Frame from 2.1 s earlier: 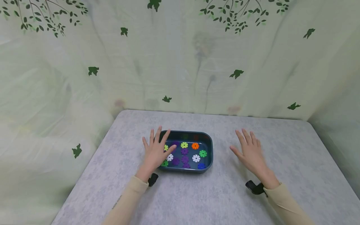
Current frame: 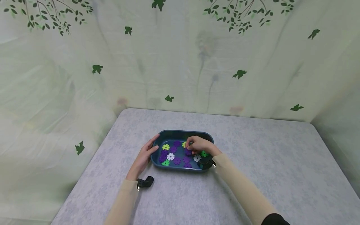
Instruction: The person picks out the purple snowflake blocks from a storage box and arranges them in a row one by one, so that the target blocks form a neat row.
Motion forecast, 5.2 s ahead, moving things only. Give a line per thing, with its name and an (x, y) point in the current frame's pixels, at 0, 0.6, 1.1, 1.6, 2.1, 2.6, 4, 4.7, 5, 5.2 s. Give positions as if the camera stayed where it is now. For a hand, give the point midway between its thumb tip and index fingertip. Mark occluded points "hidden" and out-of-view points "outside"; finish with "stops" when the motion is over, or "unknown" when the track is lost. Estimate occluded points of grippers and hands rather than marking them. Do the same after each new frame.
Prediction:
purple snowflake block: (188, 153) (209, 140) (226, 148) (224, 151) stops
purple snowflake block: (186, 160) (186, 160) (186, 160) (186, 160) (186, 160) (186, 160) (203, 144) (235, 152) stops
right hand: (182, 148) (204, 136) (222, 145) (221, 146) (204, 138) (181, 151) (198, 141) (231, 148) (230, 148) (226, 142)

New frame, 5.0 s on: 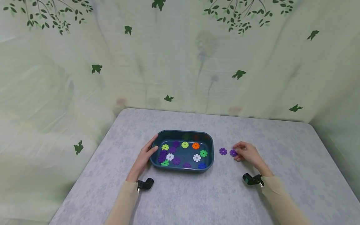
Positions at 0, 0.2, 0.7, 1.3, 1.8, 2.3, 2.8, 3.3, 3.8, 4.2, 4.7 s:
purple snowflake block: (187, 166) (187, 166) (187, 166) (187, 166) (187, 163) (193, 150) (227, 144) (245, 154) stops
right hand: (229, 148) (225, 142) (191, 144) (178, 162) (180, 162) (187, 148) (221, 141) (240, 150) (231, 142) (200, 141) (172, 155)

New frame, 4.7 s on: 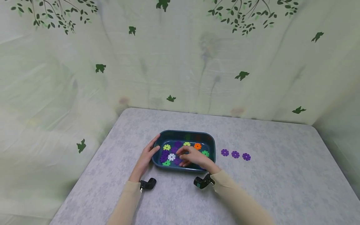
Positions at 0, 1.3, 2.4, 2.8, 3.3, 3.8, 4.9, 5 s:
purple snowflake block: (177, 161) (200, 148) (258, 158) stops
right hand: (173, 155) (195, 145) (254, 154) (233, 143) (190, 141) (170, 143) (172, 148) (174, 146)

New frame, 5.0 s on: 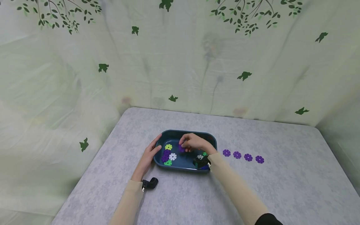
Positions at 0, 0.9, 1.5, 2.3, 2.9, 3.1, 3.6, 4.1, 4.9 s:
purple snowflake block: (182, 148) (244, 144) (273, 161) stops
purple snowflake block: (180, 144) (180, 144) (180, 144) (180, 144) (180, 144) (180, 144) (182, 146) (183, 148) (217, 139)
right hand: (176, 145) (238, 141) (268, 157) (222, 136) (178, 138) (174, 140) (173, 147) (175, 148) (211, 135)

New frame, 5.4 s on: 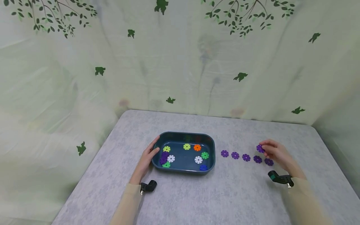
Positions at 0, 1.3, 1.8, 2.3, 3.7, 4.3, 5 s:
purple snowflake block: (261, 148) (280, 164) stops
purple snowflake block: (163, 161) (163, 161) (163, 161) (163, 161) (185, 149) (237, 144) (291, 165)
right hand: (255, 145) (233, 139) (180, 144) (159, 154) (180, 146) (231, 141) (284, 161)

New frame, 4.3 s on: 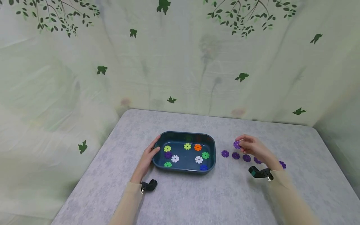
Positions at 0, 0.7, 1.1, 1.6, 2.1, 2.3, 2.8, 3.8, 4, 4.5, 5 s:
purple snowflake block: (237, 144) (291, 165) stops
purple snowflake block: (168, 155) (168, 155) (168, 155) (168, 155) (168, 155) (168, 155) (167, 156) (171, 156) (173, 157) stops
right hand: (232, 142) (285, 162) (283, 157) (227, 139) (177, 143) (167, 147) (161, 152) (164, 153) (165, 155) (165, 154) (166, 152)

